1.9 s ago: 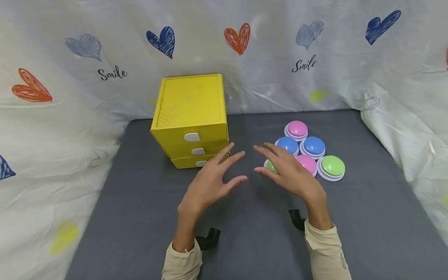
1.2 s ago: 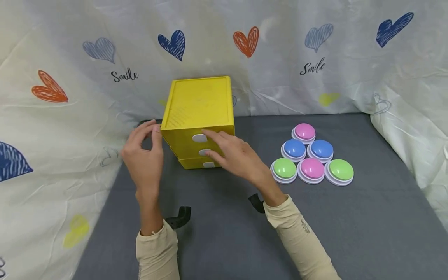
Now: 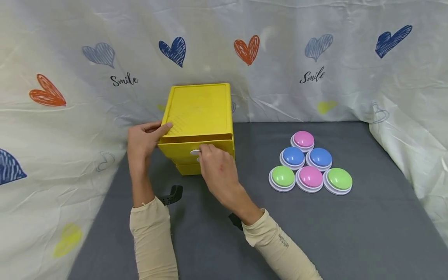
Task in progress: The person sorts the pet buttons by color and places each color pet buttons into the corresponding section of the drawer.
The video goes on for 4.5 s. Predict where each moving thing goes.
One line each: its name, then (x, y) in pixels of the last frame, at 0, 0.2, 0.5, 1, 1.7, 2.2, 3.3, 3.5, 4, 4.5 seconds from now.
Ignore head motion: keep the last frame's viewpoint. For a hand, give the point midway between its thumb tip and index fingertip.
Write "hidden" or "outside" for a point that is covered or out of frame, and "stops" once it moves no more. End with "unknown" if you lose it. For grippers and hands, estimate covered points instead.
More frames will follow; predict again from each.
yellow top drawer: (196, 149) (195, 151) (195, 155) (195, 161) stops
green pet button: (282, 178) (282, 178) (282, 178) (282, 178) (282, 178) (282, 178) (281, 171) (283, 162) (244, 149) (191, 164)
right hand: (187, 155) (188, 160) (188, 171) (189, 189) (203, 194) (265, 166) (264, 168) (265, 158) (227, 147) (176, 162)

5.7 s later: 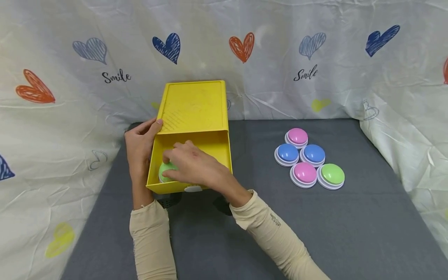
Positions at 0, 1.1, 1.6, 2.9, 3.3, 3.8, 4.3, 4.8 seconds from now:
green pet button: (332, 176) hidden (331, 174) (241, 148) (214, 152) (211, 162) stops
right hand: (155, 171) (302, 155) (309, 168) (222, 147) (192, 152) (189, 163) (187, 158) (188, 188)

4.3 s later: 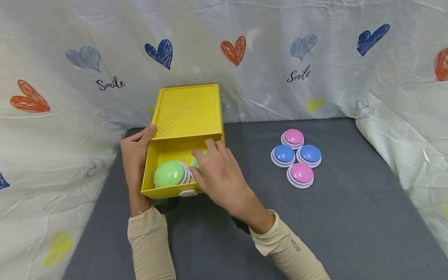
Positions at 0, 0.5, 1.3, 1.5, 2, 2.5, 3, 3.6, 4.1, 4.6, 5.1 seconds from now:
yellow top drawer: (185, 166) (185, 165) (186, 155) (187, 149) (187, 145) stops
yellow middle drawer: hidden hidden (186, 164) (186, 164) (186, 164) (191, 160) (191, 165) (190, 171) stops
right hand: (180, 163) (182, 192) (179, 160) (180, 151) (180, 146) (184, 161) (185, 174) (185, 187) (184, 192) (193, 188) (270, 158)

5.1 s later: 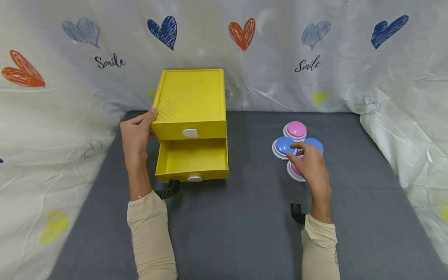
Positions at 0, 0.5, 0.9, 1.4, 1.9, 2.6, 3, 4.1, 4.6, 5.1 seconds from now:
pink pet button: (300, 169) (300, 167) (300, 167) (301, 163) (279, 153) (208, 153) (192, 154) (177, 164) stops
right hand: (272, 151) (283, 163) (282, 163) (282, 158) (263, 150) (195, 155) (178, 160) (167, 168) (191, 169) (251, 144)

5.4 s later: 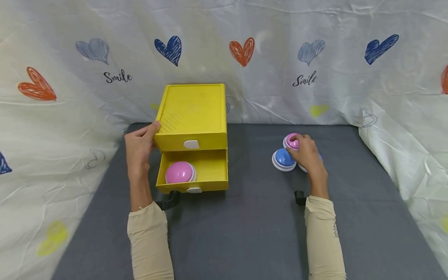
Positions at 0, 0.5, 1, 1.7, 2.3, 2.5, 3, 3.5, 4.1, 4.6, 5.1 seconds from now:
pink pet button: (294, 142) (294, 141) (293, 141) (285, 137) (240, 158) (219, 161) (204, 164) (204, 169) (209, 167) stops
right hand: (274, 144) (275, 137) (276, 139) (269, 134) (225, 152) (205, 158) (190, 162) (191, 170) (193, 170) (182, 188) (184, 175)

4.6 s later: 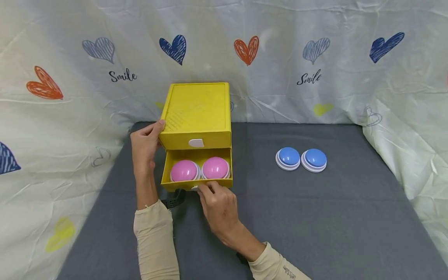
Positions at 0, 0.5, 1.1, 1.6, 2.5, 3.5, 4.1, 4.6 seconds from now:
yellow middle drawer: (197, 170) (198, 164) (197, 157) stops
yellow bottom drawer: hidden hidden (197, 168) (197, 168) (202, 178) (202, 185) stops
right hand: (187, 186) (189, 173) (189, 157) (193, 161) (198, 190) (190, 215) (236, 159) (269, 151)

